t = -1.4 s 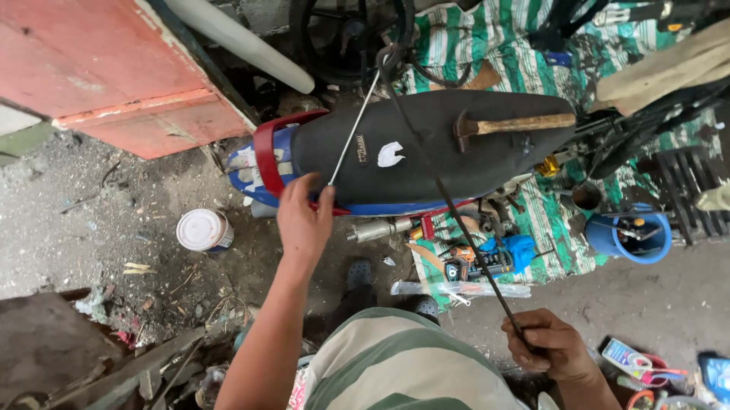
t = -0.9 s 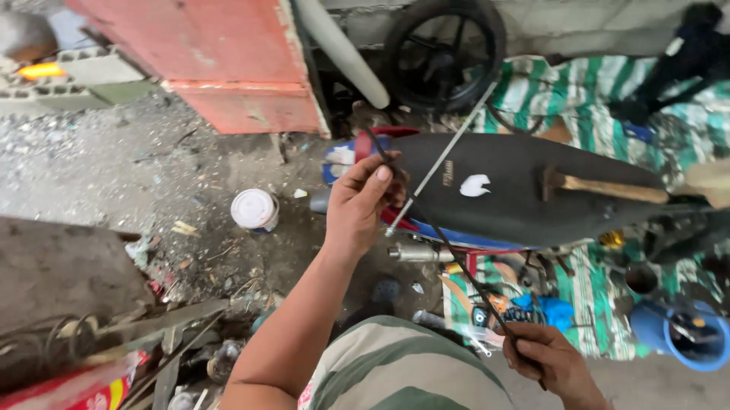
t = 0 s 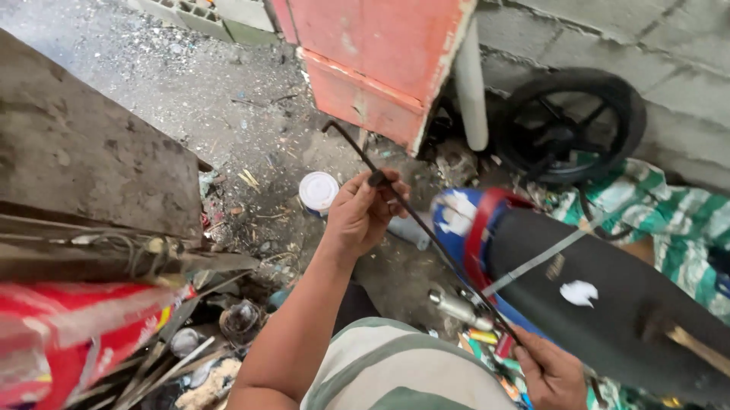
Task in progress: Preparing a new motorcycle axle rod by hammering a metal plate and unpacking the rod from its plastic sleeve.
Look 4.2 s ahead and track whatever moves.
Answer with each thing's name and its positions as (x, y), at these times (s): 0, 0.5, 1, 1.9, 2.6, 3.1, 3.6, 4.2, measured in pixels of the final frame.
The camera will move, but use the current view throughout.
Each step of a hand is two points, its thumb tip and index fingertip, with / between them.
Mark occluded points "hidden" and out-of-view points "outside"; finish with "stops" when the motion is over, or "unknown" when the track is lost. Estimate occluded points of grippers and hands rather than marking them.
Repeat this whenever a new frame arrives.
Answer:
dark metal rod with hooked end: (425, 229) (335, 118) (310, 17) outside outside outside outside outside
left hand: (372, 180)/(395, 175) (272, 66)/(299, 65) outside outside outside outside outside outside
right hand: (517, 347)/(514, 325) (416, 220)/(413, 202) (394, 103)/(387, 89) (325, 13)/(329, 9) (316, 25)/(311, 25) outside outside outside

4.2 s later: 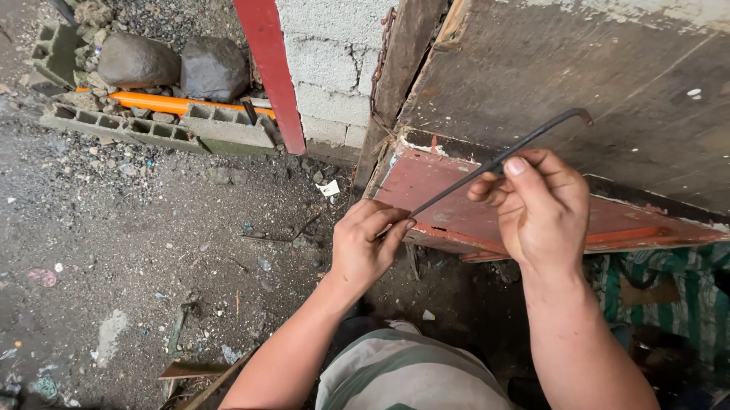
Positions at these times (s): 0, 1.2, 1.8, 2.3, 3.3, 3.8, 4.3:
dark metal rod with hooked end: (437, 198) (436, 211) (435, 217) (483, 241) outside outside outside
left hand: (413, 223)/(407, 217) (407, 232)/(412, 233) (407, 235)/(418, 238) (458, 252)/(462, 260) outside outside outside
right hand: (511, 165)/(504, 166) (481, 182)/(482, 152) (468, 196)/(473, 158) (523, 223)/(531, 212) outside outside outside

